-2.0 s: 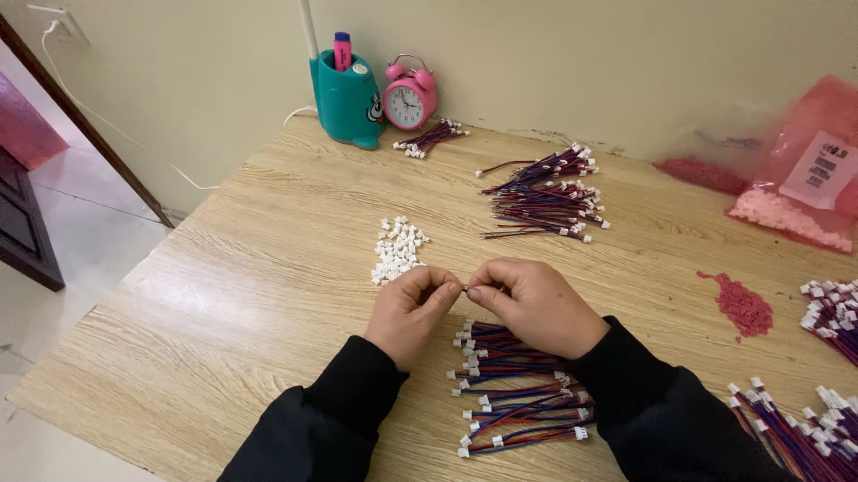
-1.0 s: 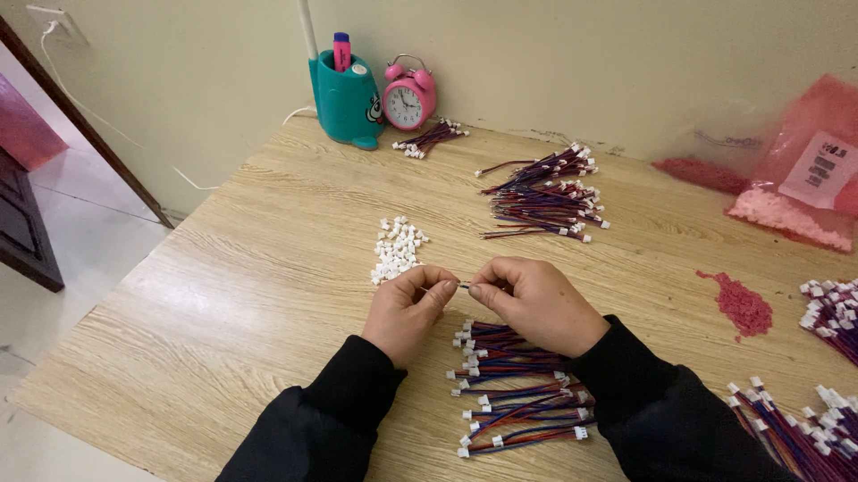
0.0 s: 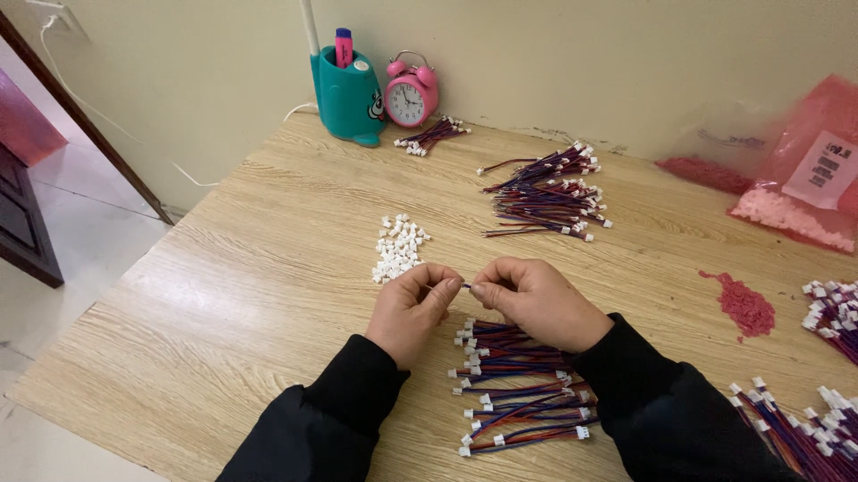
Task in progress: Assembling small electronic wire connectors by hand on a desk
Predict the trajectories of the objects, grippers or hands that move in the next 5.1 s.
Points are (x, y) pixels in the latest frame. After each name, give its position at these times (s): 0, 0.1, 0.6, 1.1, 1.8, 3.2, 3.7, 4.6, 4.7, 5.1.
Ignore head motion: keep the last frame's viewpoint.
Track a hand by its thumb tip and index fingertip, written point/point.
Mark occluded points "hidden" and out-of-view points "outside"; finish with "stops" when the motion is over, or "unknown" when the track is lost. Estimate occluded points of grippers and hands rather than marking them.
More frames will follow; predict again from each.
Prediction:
left hand: (457, 281)/(458, 283) (457, 280)/(459, 284) (400, 252)/(403, 248) (431, 279)/(429, 276) (426, 281)/(422, 278) (445, 284)/(456, 274) (452, 287)/(456, 283) stops

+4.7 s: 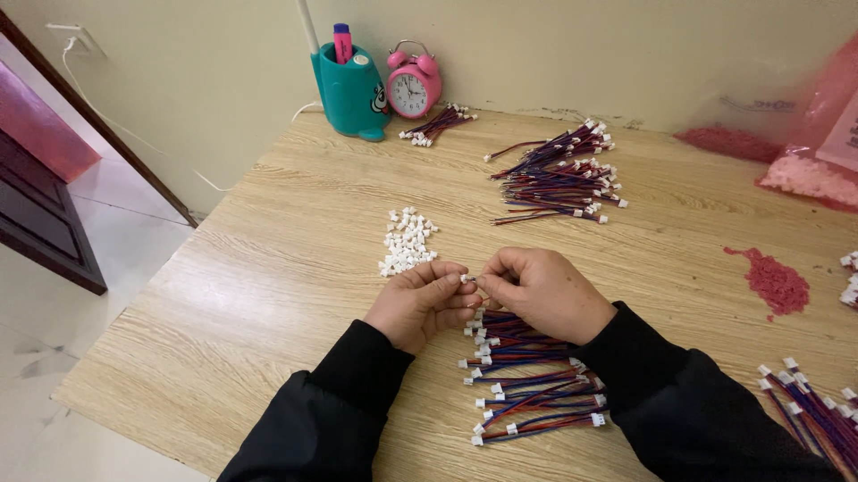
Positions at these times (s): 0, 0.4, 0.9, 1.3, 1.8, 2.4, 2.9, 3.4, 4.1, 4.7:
red and blue wire lead: (475, 280) (474, 282) (474, 281) (466, 274) (470, 276) (469, 276) (470, 277) (468, 279) (468, 273) (521, 307)
small white connector housing: (464, 278) (468, 279) (470, 279) (462, 272) (460, 276) (459, 276) (459, 276) (461, 276) (460, 272) (479, 311)
left hand: (458, 278)/(465, 273) (461, 279)/(464, 272) (465, 281)/(468, 276) (459, 272)/(460, 270) (456, 276)/(455, 264) (453, 275)/(456, 262) (455, 276)/(456, 262) (461, 280)/(460, 266) (454, 273)/(456, 261) (475, 291)/(486, 287)
right hand: (480, 278)/(484, 289) (482, 277)/(484, 286) (481, 280)/(481, 287) (473, 271)/(465, 274) (475, 280)/(482, 282) (475, 278)/(487, 285) (476, 278)/(488, 285) (470, 277)/(482, 286) (473, 272)/(477, 275) (566, 221)/(575, 213)

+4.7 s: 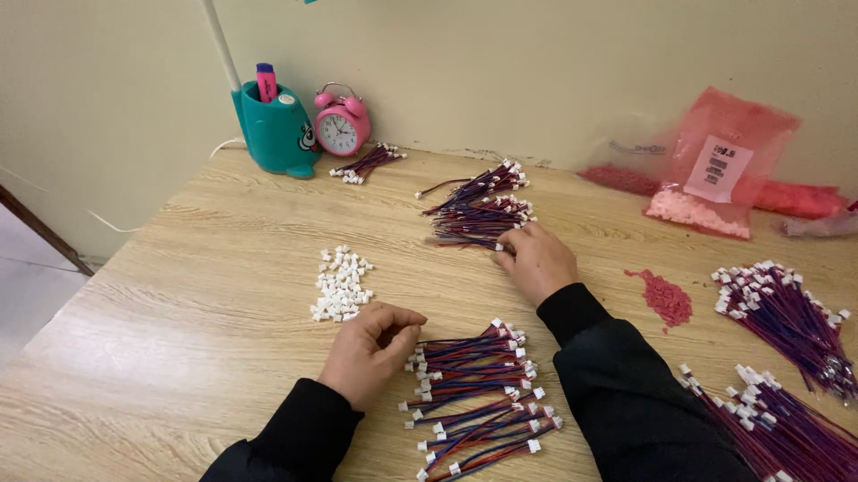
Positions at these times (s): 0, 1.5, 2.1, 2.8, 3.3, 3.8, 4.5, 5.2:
red and blue wire lead: (466, 242) (420, 286) (412, 306) (414, 322) (414, 307) (408, 303) (409, 309) (409, 312)
left hand: (413, 329)/(424, 323) (398, 309)/(391, 279) (414, 319)/(419, 315) (403, 325)/(410, 321) (400, 309)/(400, 307) (392, 304)/(397, 307) (398, 308)/(406, 312) (402, 309)/(405, 312)
right hand: (495, 253)/(502, 245) (448, 286)/(444, 266) (421, 313)/(415, 302) (416, 318)/(418, 321) (428, 305)/(431, 310) (427, 300)/(427, 309) (418, 310)/(420, 315) (420, 314)/(423, 319)

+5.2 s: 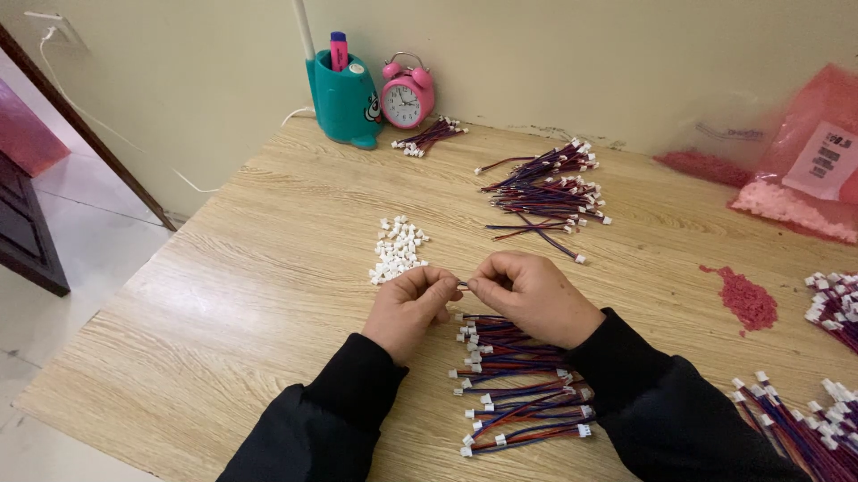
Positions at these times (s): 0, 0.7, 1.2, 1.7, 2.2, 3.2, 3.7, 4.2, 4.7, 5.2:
small white connector housing: hidden hidden hidden hidden hidden hidden (441, 287) (448, 291) (455, 289) (462, 286)
left hand: (455, 280)/(458, 284) (456, 279)/(458, 288) (456, 284)/(460, 289) (451, 281)/(456, 282) (456, 284)/(457, 285) (419, 284)/(421, 268) (431, 286)/(437, 271) (449, 295)/(445, 288) (452, 281)/(452, 273) (460, 292)/(459, 280)

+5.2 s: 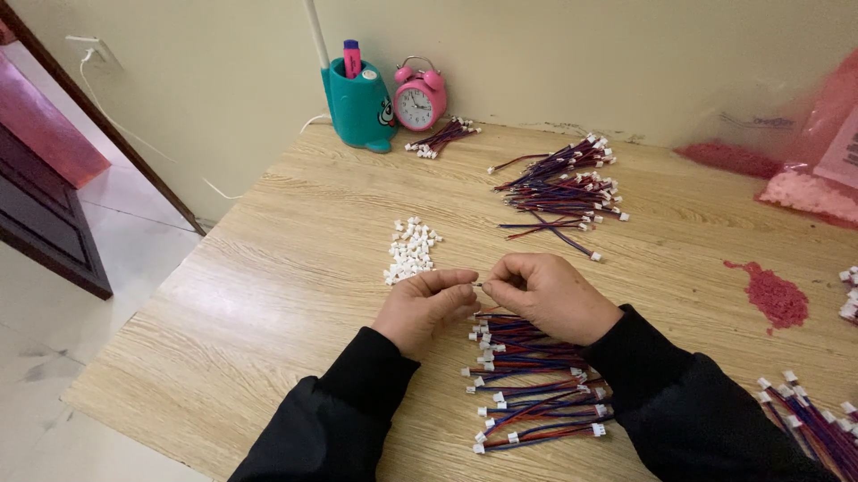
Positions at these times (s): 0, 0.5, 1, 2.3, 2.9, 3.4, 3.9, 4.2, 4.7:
left hand: (472, 291)/(472, 279) (464, 289)/(469, 278) (467, 294)/(470, 276) (474, 299)/(471, 277) (463, 285)/(466, 277) (471, 291)/(472, 286) (463, 285)/(466, 280) (465, 286)/(469, 283) (459, 279)/(461, 276)
right hand: (491, 286)/(490, 293) (489, 290)/(492, 294) (487, 293)/(493, 298) (483, 293)/(496, 303) (482, 289)/(490, 299) (483, 287)/(489, 298) (483, 288)/(485, 298) (477, 291)/(482, 297) (479, 284)/(474, 280)

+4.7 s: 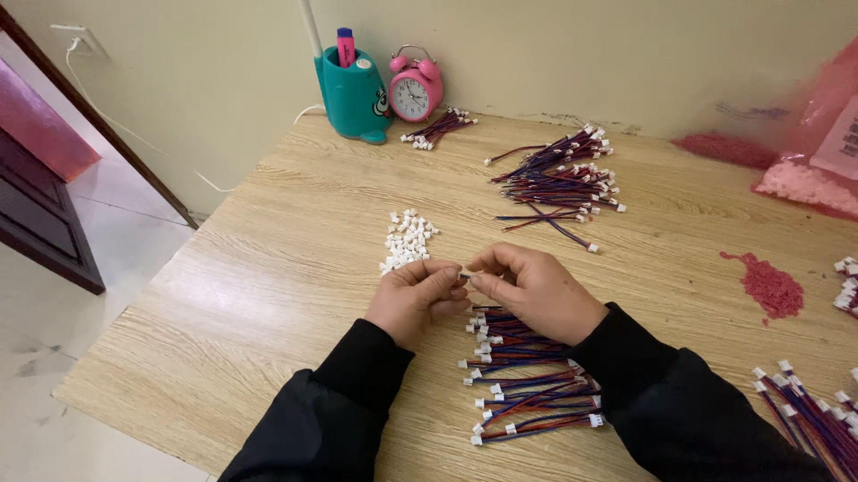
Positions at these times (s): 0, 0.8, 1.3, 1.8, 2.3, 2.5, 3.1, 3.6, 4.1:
red and blue wire lead: (468, 274) (471, 279) (472, 278) (471, 280) (516, 303) stops
small white connector housing: (463, 273) (460, 278) (461, 277) (463, 279) (482, 306) (482, 306) hidden hidden hidden
red and blue wire lead: (562, 228) (562, 228) (562, 228) (562, 228) (559, 226) (553, 218) (486, 247) (480, 274) (491, 249)
left hand: (457, 272)/(459, 270) (454, 275)/(455, 260) (454, 275)/(455, 261) (460, 279)/(459, 262) (481, 297)/(482, 286) (475, 291)/(477, 280) (456, 268)/(453, 240) (475, 282)/(478, 274) (448, 267)/(452, 269)
right hand: (477, 277)/(471, 273) (479, 283)/(488, 286) (478, 283)/(489, 285) (472, 284)/(483, 286) (581, 249)/(590, 245) (586, 236)/(593, 234) (525, 244)/(517, 228) (492, 273)/(481, 270) (540, 228)/(536, 234)

